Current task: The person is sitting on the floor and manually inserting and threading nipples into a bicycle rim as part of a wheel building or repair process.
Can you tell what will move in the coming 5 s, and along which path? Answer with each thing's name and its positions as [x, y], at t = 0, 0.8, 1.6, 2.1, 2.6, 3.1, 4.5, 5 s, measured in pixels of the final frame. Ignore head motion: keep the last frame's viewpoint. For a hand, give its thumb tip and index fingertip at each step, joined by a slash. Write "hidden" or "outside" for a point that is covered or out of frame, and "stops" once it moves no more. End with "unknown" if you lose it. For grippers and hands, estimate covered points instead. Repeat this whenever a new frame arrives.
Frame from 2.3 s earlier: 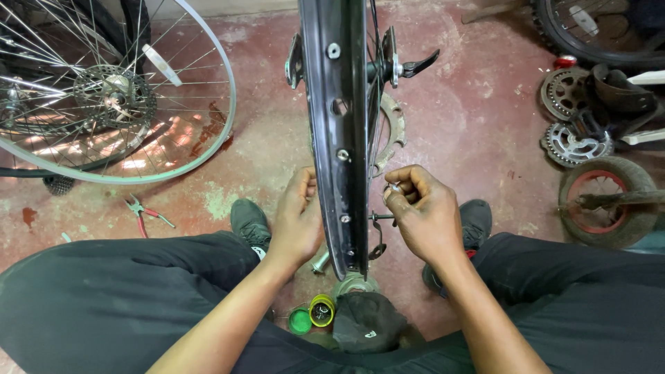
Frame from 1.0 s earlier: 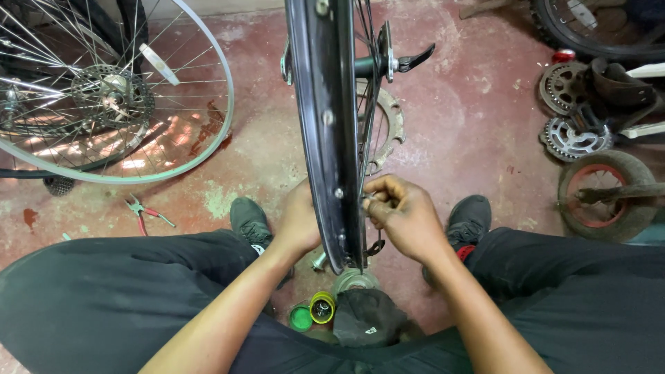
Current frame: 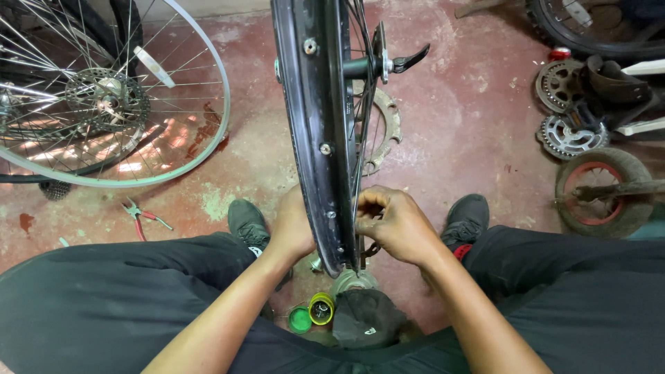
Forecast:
black bicycle wheel: [324, 119] [365, 119] [399, 95] [404, 99] [383, 101] [388, 104] [381, 107] [380, 106]
round silver spoke wrench: hidden hidden [365, 208] [366, 218] [392, 200] [391, 210] [389, 199] [383, 210]
left hand: [348, 205]/[345, 205] [343, 198]/[350, 197] [345, 204]/[350, 207] [348, 206]/[351, 204] [349, 191]/[357, 190] [360, 184]/[370, 187] [361, 173]/[353, 173] [361, 180]/[360, 173]
right hand: [352, 226]/[353, 217] [362, 219]/[368, 225] [372, 217]/[366, 196] [367, 216]/[367, 204] [390, 197]/[394, 186] [389, 206]/[397, 191] [399, 195]/[393, 179] [379, 209]/[384, 193]

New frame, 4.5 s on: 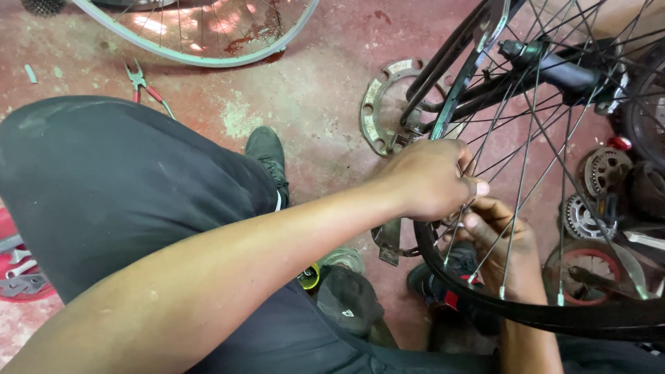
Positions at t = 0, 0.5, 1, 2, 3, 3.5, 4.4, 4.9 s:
black bicycle wheel: [551, 135] [553, 133] [554, 135] [555, 133] [597, 139] [602, 160] [485, 147] [523, 149]
round silver spoke wrench: [453, 219] [440, 226] [441, 225] [437, 233] [441, 214] [435, 219] [491, 210] [491, 211]
left hand: [476, 187]/[456, 180] [477, 194]/[464, 184] [477, 196]/[464, 184] [482, 193]/[463, 184] [488, 187]/[448, 203] [475, 193]/[431, 206] [458, 196]/[450, 204] [477, 167]/[468, 207]
right hand: [468, 222]/[467, 202] [440, 224]/[449, 210] [444, 221]/[455, 211] [425, 236]/[441, 223] [433, 235]/[445, 211] [448, 224]/[450, 206] [496, 211]/[501, 194] [496, 209]/[500, 195]

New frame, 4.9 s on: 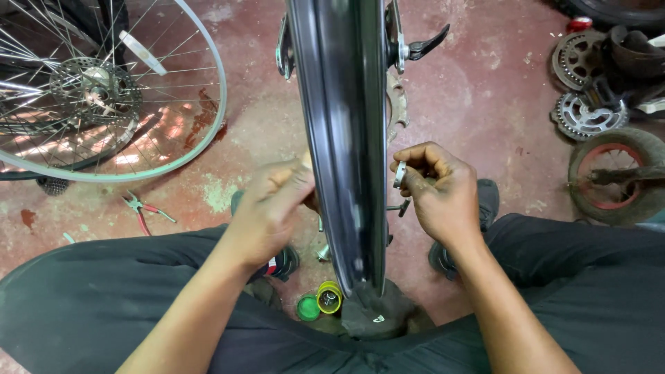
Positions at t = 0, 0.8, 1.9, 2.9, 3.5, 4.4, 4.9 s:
black bicycle wheel: [343, 130] [330, 122] [330, 125] [332, 126] [338, 126] [344, 124] [334, 122]
round silver spoke wrench: [399, 175] [398, 177] [393, 180] [391, 184] [387, 190] [384, 198] [376, 202]
left hand: [313, 166]/[330, 199] [325, 170]/[325, 116] [323, 180]/[338, 191] [340, 186]/[345, 187] [349, 190]/[345, 187] [350, 204]/[353, 201] [320, 170]/[346, 180]
right hand: [404, 170]/[397, 158] [404, 174]/[396, 161] [399, 176]/[393, 162] [397, 181]/[391, 168] [391, 188]/[386, 176] [384, 201]/[376, 191] [380, 201]/[373, 188]

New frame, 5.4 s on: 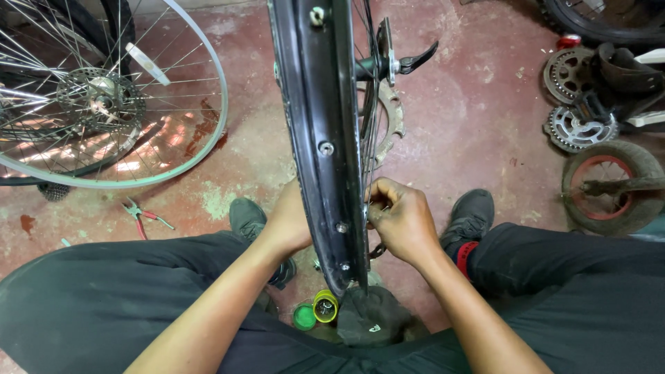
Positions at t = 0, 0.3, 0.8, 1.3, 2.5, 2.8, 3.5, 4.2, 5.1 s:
black bicycle wheel: [326, 130] [322, 129] [323, 131] [313, 134] [325, 123] [326, 122] [318, 127] [331, 125] [324, 125]
round silver spoke wrench: [367, 212] [364, 214] [372, 226] [363, 229] [366, 230] [366, 226] [375, 193] [369, 215] [364, 218]
left hand: [329, 189]/[346, 191] [332, 192]/[348, 195] [334, 192]/[348, 195] [334, 189]/[348, 192] [338, 193]/[348, 196] [340, 194]/[351, 197] [339, 198]/[347, 202] [341, 203]/[346, 207] [341, 206]/[345, 211]
right hand: [370, 212]/[362, 202] [370, 211]/[363, 207] [366, 227]/[365, 214] [359, 228]/[355, 219] [372, 231]/[356, 223] [360, 230]/[365, 225] [380, 195]/[380, 182] [364, 214]/[364, 205] [361, 223]/[357, 212]

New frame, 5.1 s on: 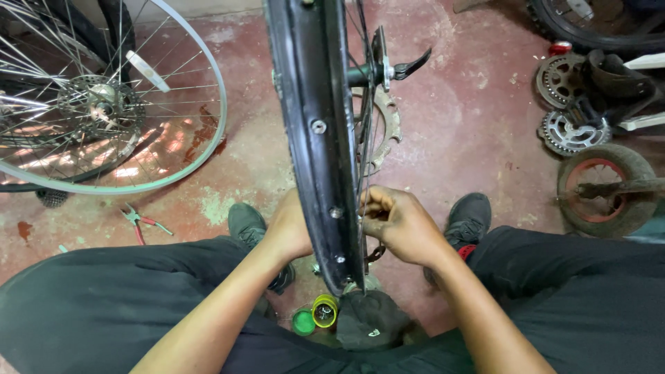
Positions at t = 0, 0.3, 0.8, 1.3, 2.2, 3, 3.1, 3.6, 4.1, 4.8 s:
black bicycle wheel: [322, 130] [328, 131] [337, 125] [351, 121] [336, 121] [332, 125] [329, 126] [333, 129] [330, 130] [337, 132]
round silver spoke wrench: [363, 221] hidden hidden hidden hidden [381, 185] [389, 194] [370, 216] [367, 220] [373, 235]
left hand: [340, 210]/[343, 215] [340, 211]/[343, 215] [345, 212]/[345, 217] [340, 216]/[344, 211] [345, 214]/[342, 223] [346, 215]/[349, 212] [345, 216]/[348, 212] [343, 218]/[345, 215] [345, 218]/[347, 214] [345, 205]/[338, 202]
right hand: [360, 226]/[355, 215] [368, 218]/[367, 210] [354, 222]/[361, 231] [363, 236]/[375, 236] [368, 228]/[367, 232] [387, 191]/[384, 185] [385, 190]/[387, 182] [371, 211]/[371, 203] [363, 218]/[359, 215] [368, 238]/[365, 229]

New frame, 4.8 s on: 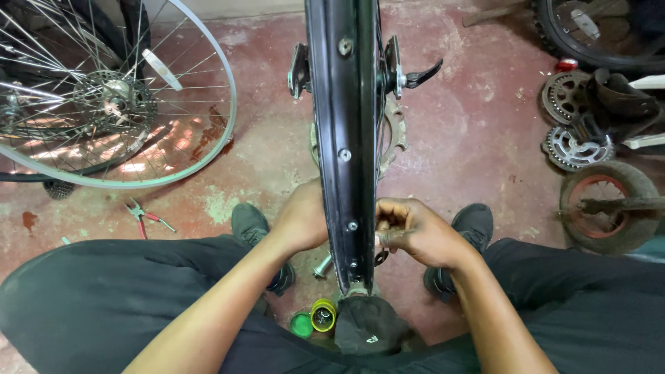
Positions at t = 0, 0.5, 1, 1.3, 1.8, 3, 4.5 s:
black bicycle wheel: [346, 135] [350, 133] [332, 132] [341, 132] [340, 133] [345, 131] [343, 124]
round silver spoke wrench: [377, 238] [373, 228] [369, 219] hidden hidden hidden hidden
right hand: [372, 241]/[370, 232] [375, 233]/[376, 227] [371, 217]/[368, 207] [368, 221]/[362, 220] [369, 227]/[365, 224] [365, 232]/[368, 232] [362, 232]/[371, 233]

